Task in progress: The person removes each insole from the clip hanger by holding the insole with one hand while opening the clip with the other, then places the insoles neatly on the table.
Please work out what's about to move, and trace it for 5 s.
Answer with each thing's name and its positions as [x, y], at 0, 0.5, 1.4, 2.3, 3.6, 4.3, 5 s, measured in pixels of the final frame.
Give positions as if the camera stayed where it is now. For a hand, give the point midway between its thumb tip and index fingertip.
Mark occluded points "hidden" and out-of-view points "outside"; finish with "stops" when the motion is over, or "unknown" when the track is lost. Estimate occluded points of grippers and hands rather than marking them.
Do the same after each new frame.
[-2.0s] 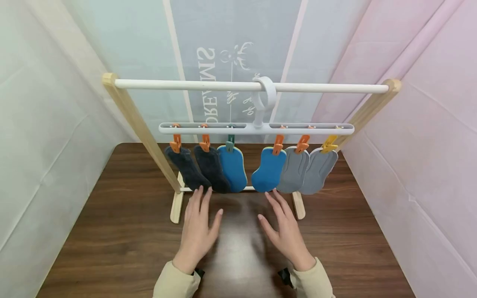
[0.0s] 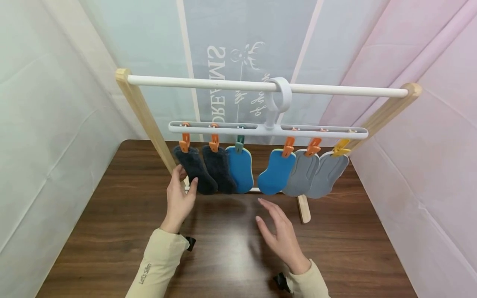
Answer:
dark fleece insole: [195, 170] [195, 174] [193, 175] [186, 177] [189, 181] [189, 208] [214, 245]
left hand: [193, 172] [193, 175] [193, 178] [190, 182] [191, 186] [190, 207] [210, 233]
right hand: [262, 211] [239, 201] [208, 168] [191, 152] [184, 144] [185, 144] [180, 145]

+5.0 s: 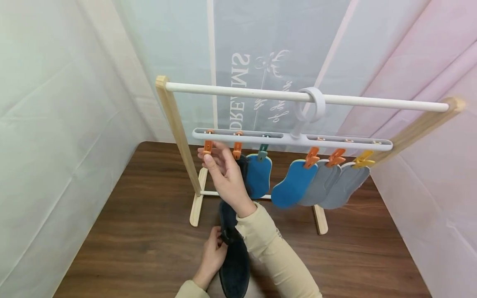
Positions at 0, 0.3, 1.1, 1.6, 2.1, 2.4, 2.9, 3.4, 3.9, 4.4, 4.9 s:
dark fleece insole: [234, 251] [237, 251] [232, 252] [237, 250] [258, 237] stops
dark fleece insole: [243, 167] [243, 167] [243, 167] [243, 167] [243, 167] [243, 167] [258, 170] [256, 172] [254, 171] [249, 171] [248, 174]
orange clip: [208, 148] [210, 149] [212, 152] [227, 146] stops
left hand: [227, 238] [228, 238] [227, 234] [227, 230] [225, 200] [230, 188] [234, 184] [234, 188] stops
right hand: [207, 150] [209, 152] [214, 157] [219, 163] [229, 166] [238, 172] [250, 171] [252, 167] [249, 162] [242, 155] [241, 151]

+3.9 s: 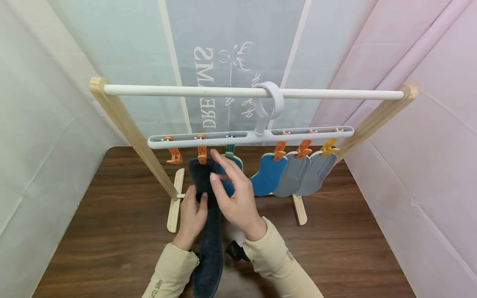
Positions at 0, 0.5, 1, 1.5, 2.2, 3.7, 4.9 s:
dark fleece insole: [203, 181] [198, 182] [199, 186] [198, 191] [203, 211] [205, 249] [208, 251]
left hand: [207, 190] [207, 191] [207, 192] [206, 194] [206, 213] [204, 239] [204, 244]
right hand: [214, 165] [207, 159] [206, 154] [201, 152] [201, 150] [200, 158] [212, 171]

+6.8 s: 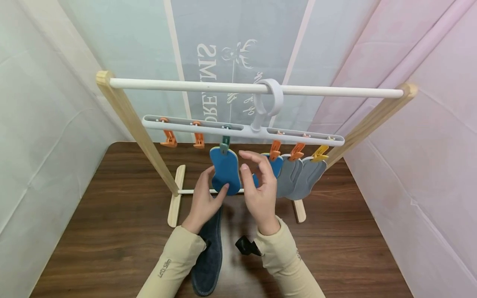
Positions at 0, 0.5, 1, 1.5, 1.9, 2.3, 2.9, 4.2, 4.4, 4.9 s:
blue insole: [227, 171] [229, 171] [227, 178] [227, 182] [229, 184] [230, 185] [232, 197] [236, 221] [238, 224] [239, 236]
left hand: [224, 176] [224, 173] [224, 178] [226, 182] [226, 183] [227, 186] [229, 198] [234, 222] [236, 224] [236, 228]
right hand: [245, 160] [245, 159] [239, 150] [229, 146] [227, 146] [229, 145] [228, 145] [223, 148] [225, 150] unknown

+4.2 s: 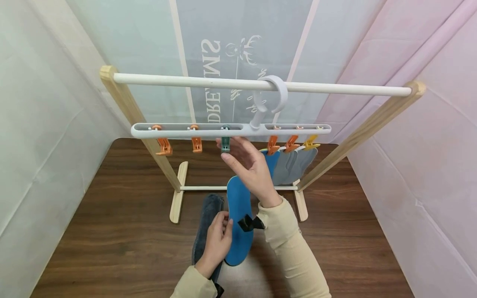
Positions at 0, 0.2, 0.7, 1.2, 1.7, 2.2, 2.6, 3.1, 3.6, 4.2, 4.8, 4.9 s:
blue insole: [239, 219] [239, 222] [240, 232] [245, 240] [245, 242] [246, 243] [248, 243] [247, 251] stops
blue insole: [271, 162] [271, 162] [271, 162] [271, 162] [271, 162] [271, 162] [271, 162] [271, 162] [262, 178] [265, 177] [263, 183] [264, 185]
left hand: [236, 219] [238, 222] [239, 226] [241, 230] [240, 229] [241, 229] [240, 229] [242, 221] [255, 180] [259, 177] [258, 182] [258, 183]

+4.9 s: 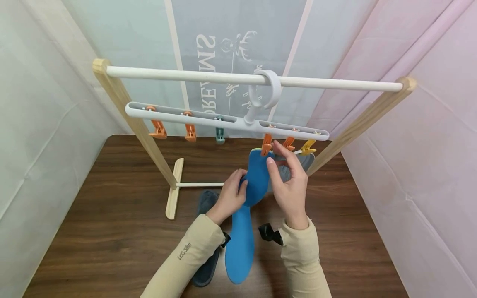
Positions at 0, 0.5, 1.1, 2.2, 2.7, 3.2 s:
blue insole: [257, 177] [256, 181] [255, 183] [255, 186] [248, 196] hidden
left hand: [253, 179] [251, 183] [251, 184] [250, 190] [243, 200] unknown
right hand: [275, 152] [269, 145] [267, 143] stops

